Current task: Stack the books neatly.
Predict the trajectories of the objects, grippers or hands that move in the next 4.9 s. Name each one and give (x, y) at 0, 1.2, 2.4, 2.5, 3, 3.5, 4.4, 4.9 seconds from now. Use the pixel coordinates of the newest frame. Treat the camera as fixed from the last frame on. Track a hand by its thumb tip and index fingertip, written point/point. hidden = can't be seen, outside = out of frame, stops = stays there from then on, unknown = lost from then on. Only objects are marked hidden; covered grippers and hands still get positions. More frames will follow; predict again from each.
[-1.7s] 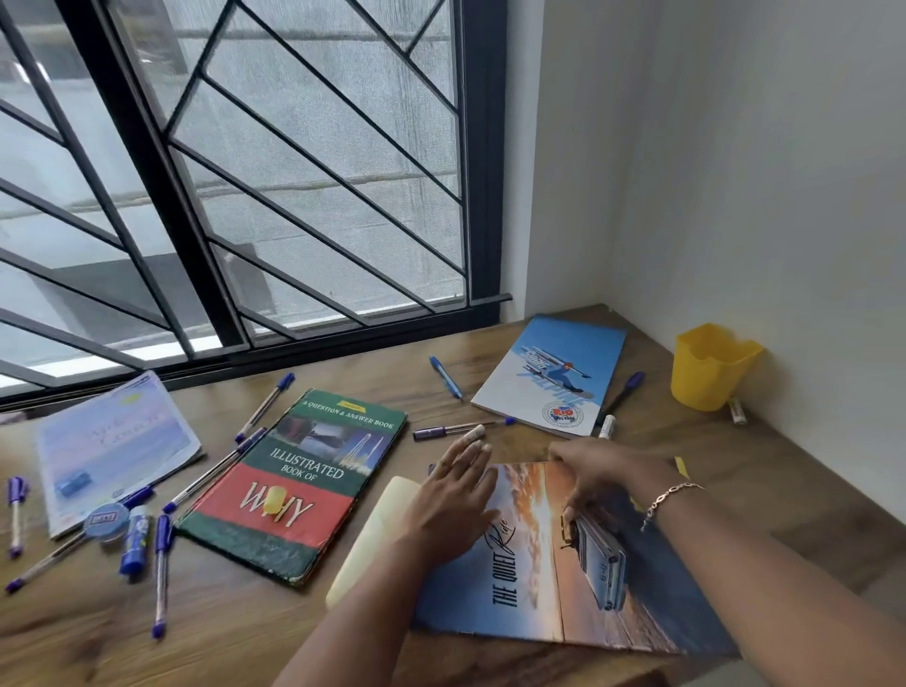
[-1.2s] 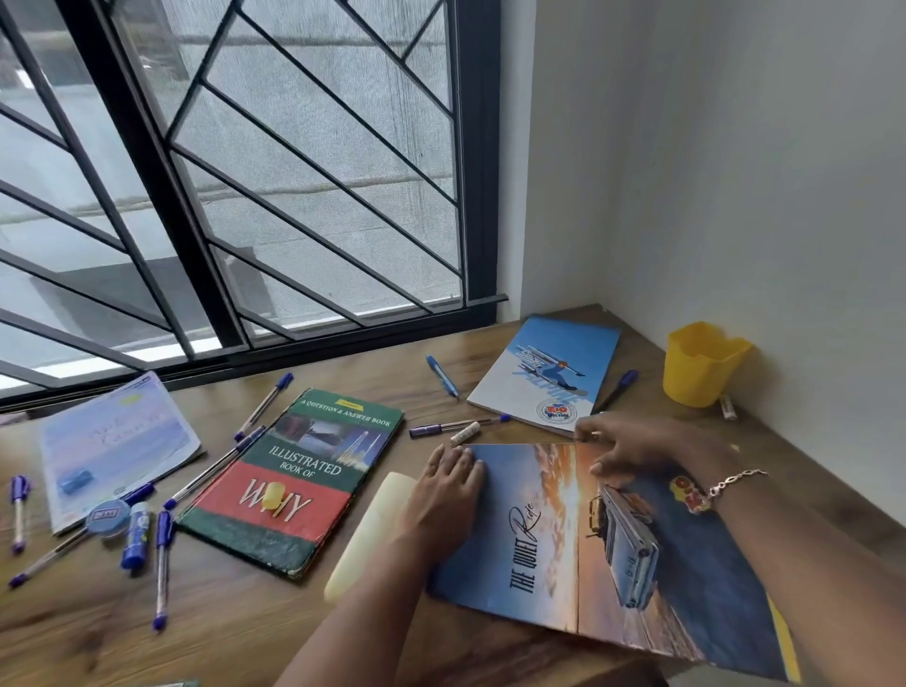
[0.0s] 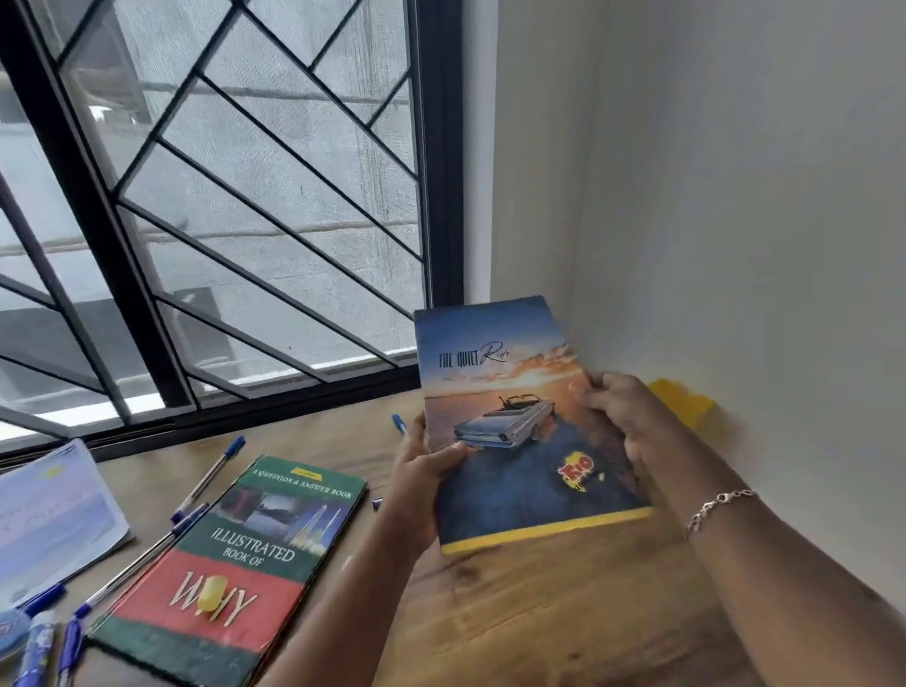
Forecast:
notebook with car and sunset cover: (517, 418) (399, 390) (378, 407) (385, 412) (411, 446) hidden hidden hidden
blue and white Alpine skiing notebook: hidden (519, 436) (580, 319) (566, 310) (509, 431) (616, 549) (634, 561) (622, 555)
left hand: (469, 453)/(464, 409) (372, 427)/(361, 393) (345, 443)/(331, 405) (356, 448)/(345, 409) (434, 466)/(427, 426) (586, 560)/(574, 534) (619, 562)/(575, 556) (616, 552)/(560, 537)
right hand: (568, 387)/(570, 385) (534, 430)/(550, 430) (608, 278)/(610, 258) (593, 282)/(594, 259) (553, 394)/(550, 389) (674, 504)/(652, 485) (695, 516)/(693, 504) (695, 513)/(696, 505)

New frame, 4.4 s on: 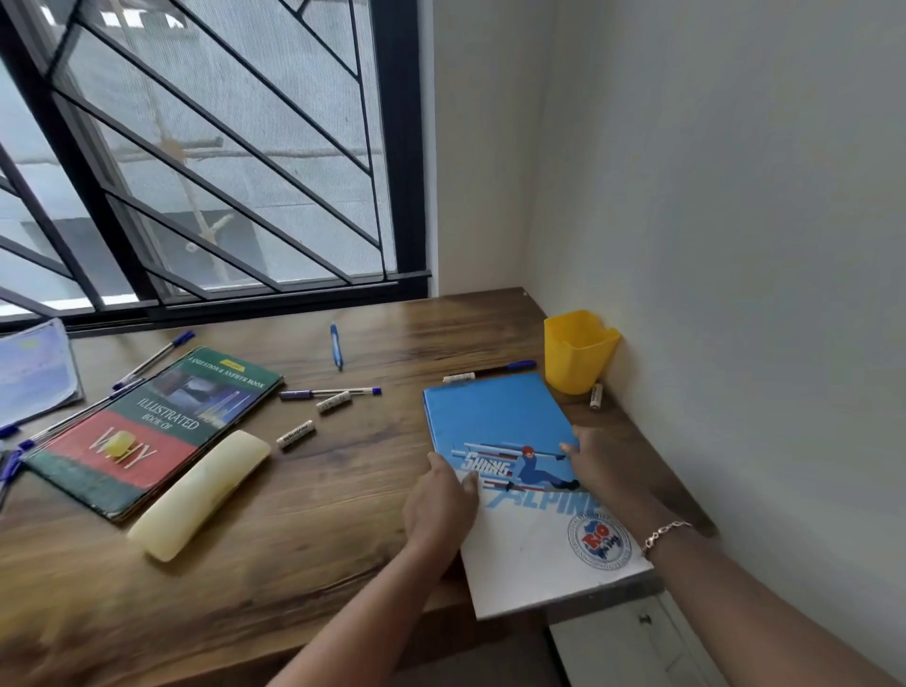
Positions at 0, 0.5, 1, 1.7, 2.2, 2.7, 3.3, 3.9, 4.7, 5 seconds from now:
blue and white Alpine skiing notebook: (527, 479) (521, 474) (526, 440) stops
green and red Illustrated Book of Why: (156, 428) (156, 428) (156, 428) (156, 428) (180, 430) (194, 421) (149, 365) (302, 330) (541, 465) (540, 475)
left hand: (471, 465)/(441, 458) (477, 459)/(437, 442) (431, 466)/(407, 422) (200, 418)/(171, 379) (141, 425)/(98, 403) (140, 401)/(112, 393) (68, 354)/(63, 351) (196, 330)/(195, 329) (453, 488)/(464, 474) (458, 486)/(459, 481)
right hand: (564, 438)/(574, 430) (567, 436)/(576, 430) (494, 472)/(505, 424) (261, 429)/(293, 406) (208, 390)/(196, 388) (218, 398)/(208, 390) (174, 326)/(184, 306) (340, 269)/(344, 262) (557, 397)/(557, 399) (555, 408)/(557, 413)

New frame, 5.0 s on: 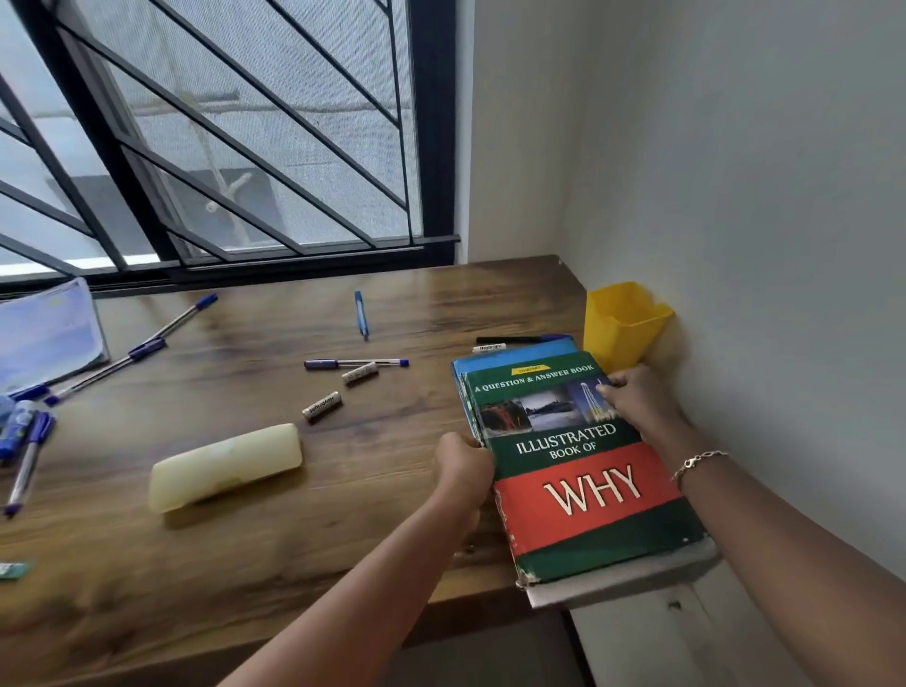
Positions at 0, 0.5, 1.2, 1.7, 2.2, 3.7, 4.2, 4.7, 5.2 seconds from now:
green and red Illustrated Book of Why: (573, 456) (574, 458) (587, 416) stops
pastel Win Learn notebook: (42, 336) (42, 336) (42, 336) (42, 336) (42, 336) (43, 346) (29, 315) outside outside
left hand: (491, 466)/(492, 462) (490, 461)/(502, 463) (403, 429)/(380, 375) (97, 520)/(101, 450) outside outside outside outside outside
right hand: (593, 387)/(594, 392) (598, 388)/(605, 387) (465, 397)/(470, 345) (163, 457)/(224, 410) outside (80, 339)/(101, 339) (19, 282)/(17, 282) outside outside

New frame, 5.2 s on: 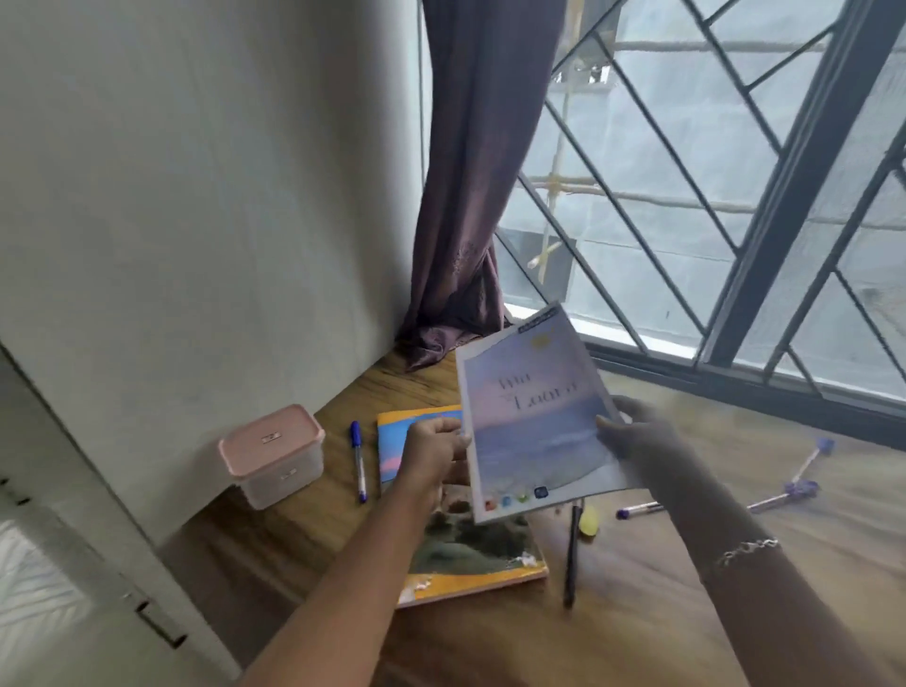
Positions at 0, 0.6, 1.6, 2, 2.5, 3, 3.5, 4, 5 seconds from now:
pastel Win Learn notebook: (535, 418) (454, 493) (501, 463) (671, 567) outside outside outside outside outside
orange-edged notebook with landscape cover: (467, 531) (467, 531) (469, 580) outside outside outside hidden hidden hidden
left hand: (468, 437)/(470, 425) (394, 508)/(391, 492) (448, 458)/(443, 463) (611, 549)/(612, 548) outside outside outside outside unknown
right hand: (596, 424)/(589, 405) (504, 502)/(512, 489) (544, 461)/(550, 457) (751, 579)/(750, 573) outside outside outside outside unknown

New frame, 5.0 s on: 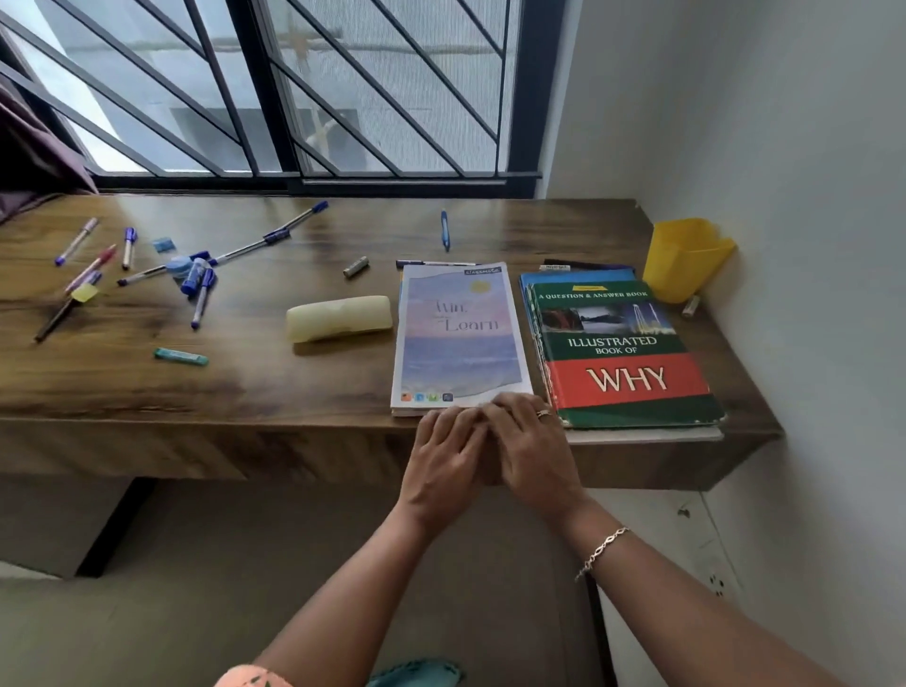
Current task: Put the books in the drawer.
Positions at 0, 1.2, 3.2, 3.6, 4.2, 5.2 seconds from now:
wooden desk drawer: (566, 462) (502, 460) hidden hidden (481, 544) (460, 525)
left hand: (482, 448)/(486, 422) (343, 468)/(392, 467) unknown
right hand: (495, 428)/(484, 403) (550, 472)/(511, 471) unknown

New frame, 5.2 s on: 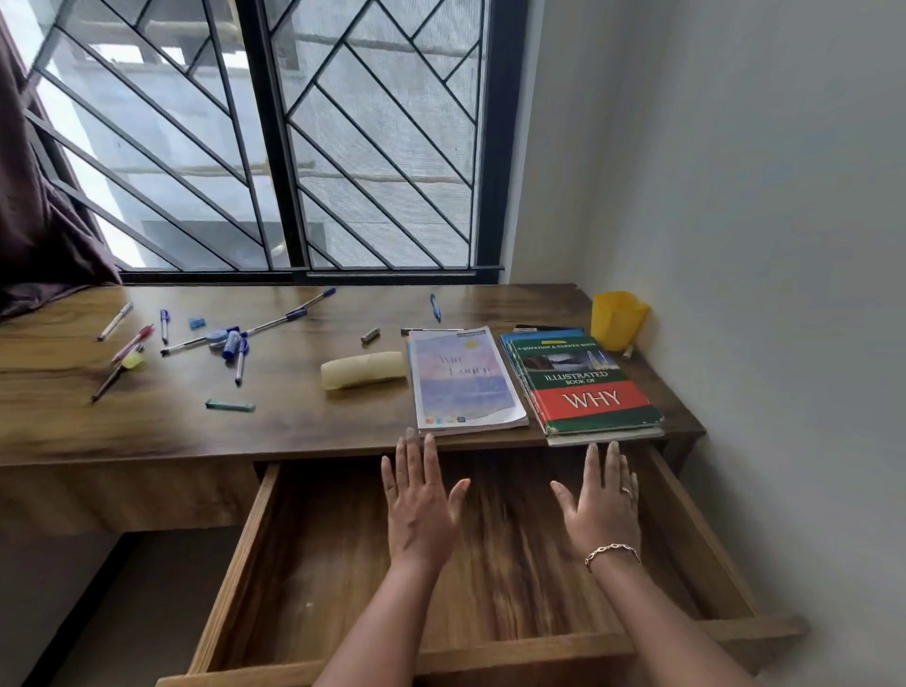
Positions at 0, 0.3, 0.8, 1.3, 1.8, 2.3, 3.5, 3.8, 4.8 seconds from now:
blue and white Alpine skiing notebook: (542, 334) (542, 334) (542, 334) (542, 334) (545, 335) (552, 340) (540, 457) (518, 491) (608, 654)
green and red Illustrated Book of Why: (578, 382) (578, 382) (578, 382) (578, 382) (581, 385) (588, 389) (694, 533) (642, 547) (590, 537)
left hand: (462, 464)/(430, 446) (488, 421)/(458, 387) (544, 387)/(514, 361) (569, 372)/(546, 383) (571, 359)/(548, 376) (564, 365)/(562, 373) (623, 535)/(620, 524) (578, 546)/(576, 538) (545, 539)/(534, 535)
right hand: (556, 479)/(596, 442) (557, 432)/(597, 402) (586, 393)/(618, 371) (607, 375)/(632, 382) (607, 373)/(619, 390) (615, 377)/(623, 399) (741, 514)/(759, 562) (680, 527)/(709, 563) (622, 526)/(650, 534)

